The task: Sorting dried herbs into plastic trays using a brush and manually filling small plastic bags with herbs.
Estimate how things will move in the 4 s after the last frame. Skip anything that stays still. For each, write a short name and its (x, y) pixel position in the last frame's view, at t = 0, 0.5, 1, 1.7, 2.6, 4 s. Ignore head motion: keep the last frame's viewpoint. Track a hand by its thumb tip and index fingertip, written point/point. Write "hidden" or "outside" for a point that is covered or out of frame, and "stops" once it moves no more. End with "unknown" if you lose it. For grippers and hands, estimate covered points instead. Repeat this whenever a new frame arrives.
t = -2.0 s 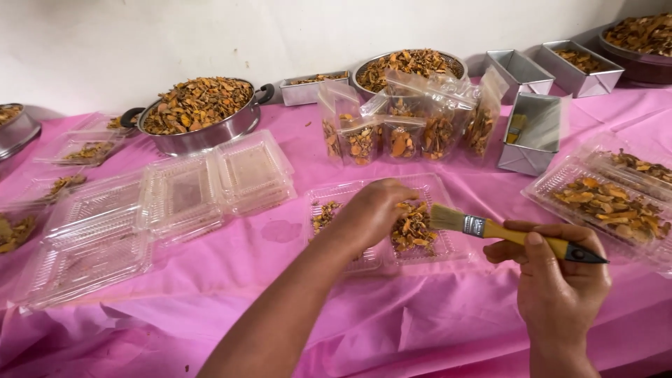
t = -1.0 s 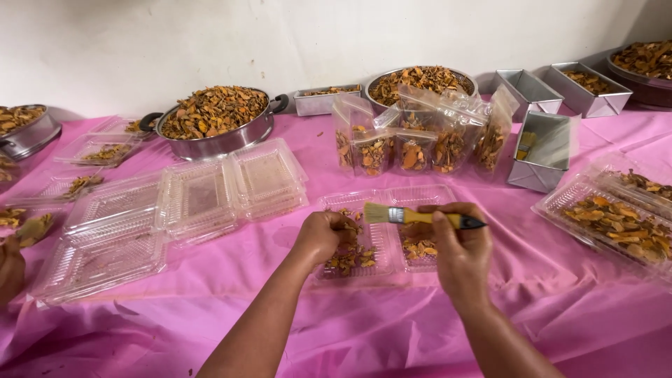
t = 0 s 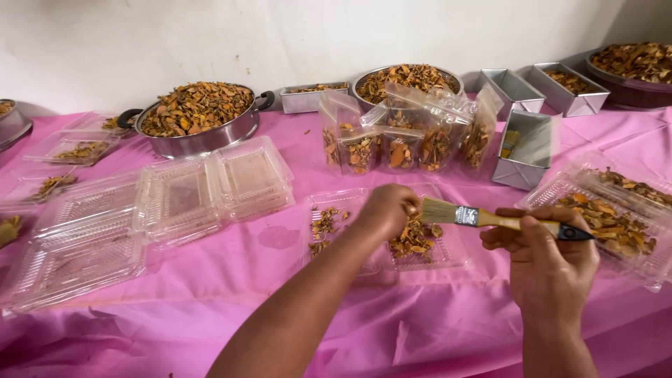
yellow-handled paintbrush: (494, 219) (520, 227) (465, 234) (382, 241) (391, 243) (406, 223)
small bunch of dried herb slices: (411, 208) (351, 251) (337, 262) (347, 259) (350, 261) (344, 232)
left hand: (404, 212)/(418, 211) (332, 249)/(364, 233) (337, 228)/(350, 204) (322, 255)/(339, 262) (329, 260)/(337, 263) (349, 233)/(348, 225)
right hand: (523, 221)/(530, 215) (550, 230)/(557, 225) (479, 235)/(485, 233) (396, 277)/(369, 258) (390, 269)/(382, 254) (437, 216)/(431, 216)

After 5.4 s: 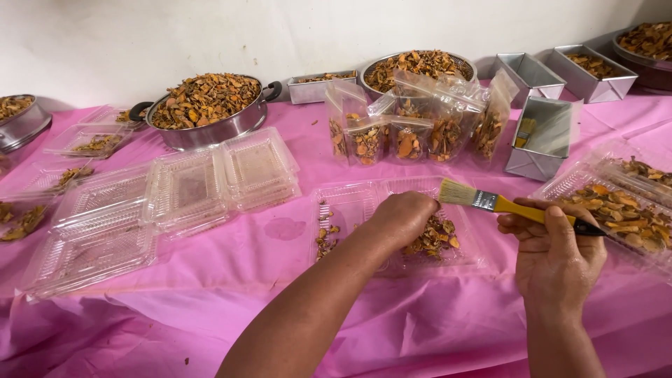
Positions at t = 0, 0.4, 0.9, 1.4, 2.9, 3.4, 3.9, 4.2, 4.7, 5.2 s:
yellow-handled paintbrush: (512, 208) (510, 211) (502, 211) (513, 212) (505, 222) (477, 211) (476, 200) (478, 200) (412, 227) (457, 210)
small bunch of dried herb slices: (434, 217) (331, 234) (331, 234) (331, 234) (331, 234) (331, 234) (357, 246) (349, 242) (348, 224) (359, 242)
left hand: (424, 223)/(425, 228) (413, 214)/(415, 222) (380, 243)/(383, 241) (363, 236)/(380, 239) (391, 237)/(380, 229) (428, 225)/(435, 224) (352, 254)/(373, 241) (363, 230)/(369, 244) (362, 223)/(363, 216) (378, 232)/(380, 223)
right hand: (549, 207)/(546, 211) (546, 212)/(542, 210) (541, 212)/(536, 209) (550, 213)/(545, 212) (540, 224)/(534, 222) (501, 211)/(499, 208) (503, 194)/(499, 198) (505, 197)/(499, 195) (435, 223)/(425, 220) (484, 211)/(475, 208)

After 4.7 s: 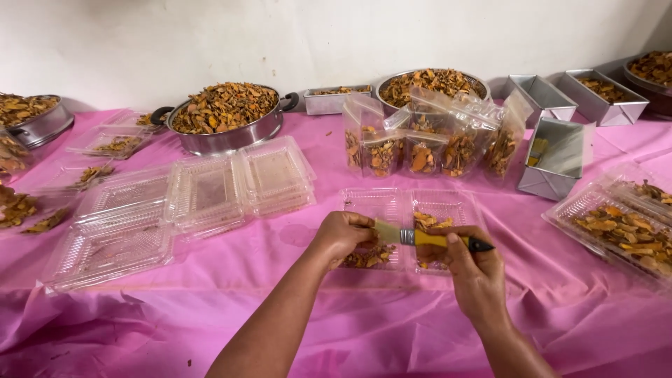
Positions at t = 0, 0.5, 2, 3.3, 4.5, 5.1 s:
yellow-handled paintbrush: (428, 238) (472, 223) (443, 198) (410, 174) (432, 158) (430, 159)
small bunch of dried herb slices: (373, 231) (383, 249) (359, 219) (365, 177) (387, 229) (383, 240)
left hand: (376, 232)/(377, 226) (392, 242)/(394, 233) (359, 241)/(364, 223) (362, 190)/(357, 179) (383, 251)/(389, 227) (367, 250)/(385, 254)
right hand: (451, 235)/(440, 232) (500, 225)/(491, 222) (454, 195)/(447, 190) (426, 159)/(419, 162) (443, 144)/(442, 147) (441, 145)/(440, 148)

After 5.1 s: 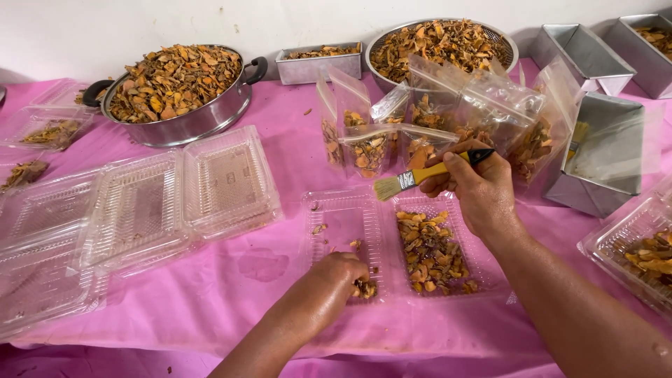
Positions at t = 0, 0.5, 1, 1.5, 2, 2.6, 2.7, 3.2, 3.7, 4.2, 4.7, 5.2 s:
yellow-handled paintbrush: (429, 172) (418, 177) (410, 189) (431, 166) (396, 197) (394, 201) stops
small bunch of dried herb slices: (363, 288) (340, 236) (347, 225) (323, 273) (323, 273) (323, 273) (323, 273) (348, 269) (341, 279) (327, 265) (330, 265) (333, 266)
left hand: (346, 288)/(367, 296) (343, 236)/(341, 219) (348, 220)/(344, 203) (439, 260)/(451, 251) (314, 228)/(322, 202) (342, 246)/(359, 229) (347, 249)/(360, 232) (335, 247)/(338, 242) (339, 281)/(343, 277) (314, 264)/(329, 265) (313, 269)/(337, 260) (325, 265)/(335, 264)
right hand: (446, 154)/(444, 157) (444, 158)/(435, 159) (435, 168)/(424, 170) (456, 146)/(460, 144) (402, 201)/(394, 196) (396, 201)/(392, 193) (398, 201)/(392, 194) (396, 204)/(390, 197) (395, 205)/(389, 199) (396, 207)/(390, 200) stops

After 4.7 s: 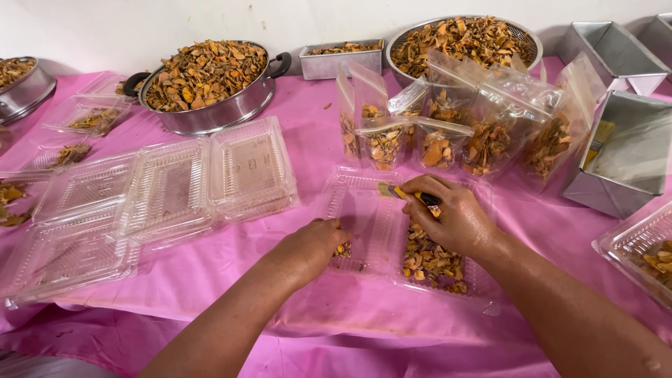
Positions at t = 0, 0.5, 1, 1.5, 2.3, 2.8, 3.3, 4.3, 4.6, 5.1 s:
yellow-handled paintbrush: (407, 193) (409, 193) (411, 187) (420, 187) (435, 167) (422, 178) (419, 180) stops
small bunch of dried herb slices: (342, 249) (345, 250) (349, 202) (348, 205) (325, 245) (333, 253) (341, 262) (360, 263) (352, 272) (338, 266)
left hand: (326, 253)/(349, 247) (338, 251)/(347, 250) (348, 204)/(348, 197) (348, 206)/(347, 198) (421, 234)/(447, 232) (365, 228)/(384, 215) (319, 255)/(334, 249) (360, 271)/(365, 261) (355, 272)/(364, 271) (342, 273)/(341, 275)
right hand: (408, 195)/(403, 191) (413, 195)/(407, 188) (435, 170)/(423, 172) (445, 163)/(433, 166) (456, 149)/(449, 152) (431, 171)/(425, 169) (426, 173)/(417, 171) (422, 179)/(415, 177) stops

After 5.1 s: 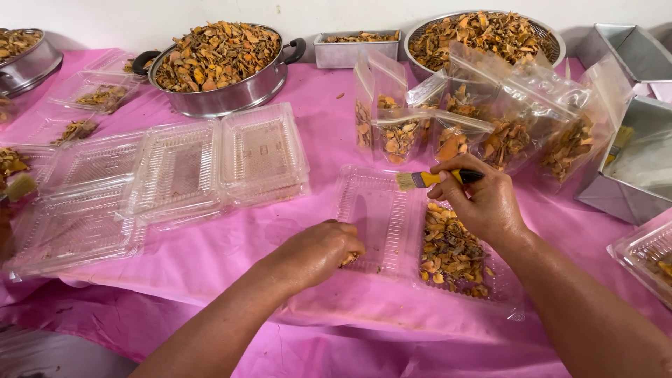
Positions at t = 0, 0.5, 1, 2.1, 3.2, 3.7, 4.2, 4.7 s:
yellow-handled paintbrush: (435, 178) (435, 179) (436, 175) (446, 170) (444, 172) (438, 175) stops
small bunch of dried herb slices: (350, 257) (352, 258) (351, 240) (345, 254) hidden (351, 259) (350, 253) (356, 258)
left hand: (352, 265)/(351, 267) (349, 260)/(348, 269) (356, 245)/(360, 237) (449, 260)/(474, 252) (381, 219)/(398, 206) (332, 259)/(347, 264) (340, 254)/(353, 256) (346, 258)/(356, 264)
right hand: (439, 176)/(432, 172) (439, 176)/(431, 172) (450, 170)/(441, 167) (470, 153)/(466, 154) (458, 163)/(452, 161) (446, 169)/(438, 171) (443, 170)/(437, 170) (441, 173)/(436, 171)

